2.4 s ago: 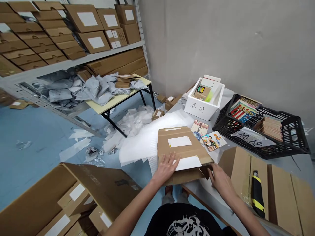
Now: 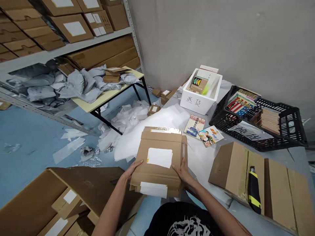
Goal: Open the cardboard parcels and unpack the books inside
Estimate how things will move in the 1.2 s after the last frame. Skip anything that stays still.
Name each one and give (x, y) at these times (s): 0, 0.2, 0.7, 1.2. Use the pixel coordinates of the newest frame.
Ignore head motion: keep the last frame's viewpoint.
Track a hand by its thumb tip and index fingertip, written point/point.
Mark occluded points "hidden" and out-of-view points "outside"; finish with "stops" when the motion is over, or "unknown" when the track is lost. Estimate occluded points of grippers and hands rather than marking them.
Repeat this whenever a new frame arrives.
opened cardboard box with white labels: (160, 161) (159, 162) (166, 161) (174, 156)
right hand: (172, 166)/(180, 157) (178, 164)/(182, 155) (185, 143)/(184, 142) unknown

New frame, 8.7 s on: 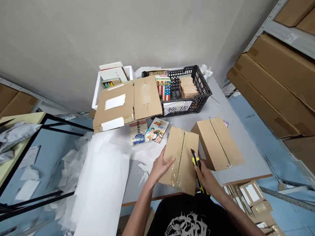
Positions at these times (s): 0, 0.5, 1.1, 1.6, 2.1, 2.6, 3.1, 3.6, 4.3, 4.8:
small taped cardboard parcel: (180, 159) (163, 170) (163, 171) (164, 179) (148, 174) (143, 167) (138, 186) (138, 186) (134, 183) (137, 188)
yellow and black utility knife: (198, 170) (189, 172) (183, 138) (183, 140) (173, 141) (150, 152) (152, 158) (154, 153) (142, 154) (148, 154)
left hand: (173, 159)/(166, 147) (156, 168)/(148, 157) (155, 163)/(149, 161) (149, 169)/(148, 171) (124, 169)/(128, 177) (126, 167)/(119, 160) (152, 188)/(133, 170) (141, 186)/(125, 176) (140, 187)/(126, 177) (148, 194)/(132, 179)
right hand: (194, 166)/(192, 163) (182, 167)/(183, 163) (181, 137)/(177, 135) (181, 140)/(175, 140) (175, 141)/(169, 141) (154, 154)/(145, 150) (154, 158)/(148, 158) (151, 154)/(144, 153) (137, 156)/(133, 162) (143, 157)/(138, 161)

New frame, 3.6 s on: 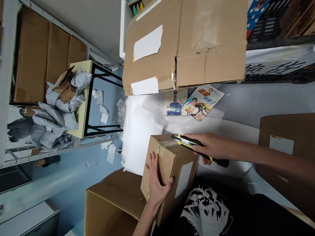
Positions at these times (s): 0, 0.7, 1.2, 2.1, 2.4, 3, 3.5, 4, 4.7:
small taped cardboard parcel: (170, 176) (165, 167) (168, 169) (170, 172) (171, 175) (187, 178) (202, 176) (201, 171) (204, 170)
yellow and black utility knife: (199, 149) (181, 141) (191, 146) (203, 160) (226, 161) (208, 196) (221, 163) (207, 155) (212, 198)
left hand: (173, 175)/(157, 154) (172, 177)/(158, 156) (180, 183)/(164, 161) (185, 184)/(171, 163) (186, 182)/(174, 162) (174, 178)/(168, 160) (194, 168)/(190, 151) (193, 154)/(193, 140) (191, 153)/(193, 138)
right hand: (193, 147)/(181, 138) (172, 141)/(167, 145) (180, 145)/(172, 144) (202, 160)/(191, 157) (216, 159)/(212, 147) (207, 198)/(204, 185) (221, 178)/(222, 163) (211, 169)/(204, 146) (225, 229)/(210, 191)

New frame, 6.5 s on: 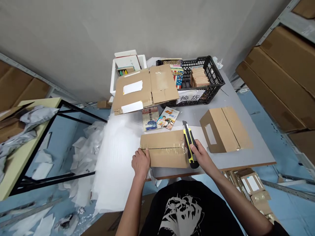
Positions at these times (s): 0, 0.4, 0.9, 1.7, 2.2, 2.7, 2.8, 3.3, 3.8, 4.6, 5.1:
small taped cardboard parcel: (165, 149) (151, 150) (154, 142) (148, 147) (145, 147) (148, 147) (148, 148) (147, 149) (150, 150) (158, 143) (174, 161)
yellow and black utility knife: (190, 146) (163, 142) (149, 147) (141, 161) (141, 162) (143, 165) (143, 166) (147, 176) (153, 180) (177, 159) (191, 146)
left hand: (146, 149)/(140, 150) (152, 156)/(144, 140) (151, 164)/(134, 151) (151, 172)/(129, 150) (144, 167)/(128, 144) (146, 165)/(130, 144) (146, 165)/(130, 144) (146, 166)/(128, 145) (146, 166)/(130, 146) (142, 154)/(138, 144) (170, 158)/(154, 145)
right hand: (190, 145)/(188, 146) (161, 139)/(159, 138) (153, 152)/(147, 142) (153, 170)/(139, 158) (155, 174)/(138, 161) (157, 177)/(140, 165) (157, 179)/(140, 166) (163, 190)/(144, 174) (169, 194)/(149, 177) unknown

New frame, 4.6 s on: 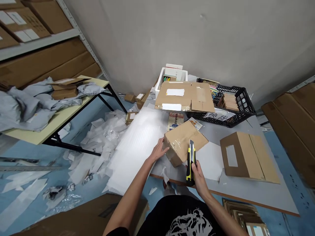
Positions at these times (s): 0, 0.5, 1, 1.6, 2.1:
small taped cardboard parcel: (185, 142) (202, 162) (203, 148) (203, 147) (199, 146)
yellow and black utility knife: (207, 159) (223, 153) (216, 141) (210, 142) (210, 144)
left hand: (168, 146)/(165, 137) (197, 158)/(186, 141) (202, 146)/(190, 132) (200, 144)/(191, 131) (195, 137)/(192, 136)

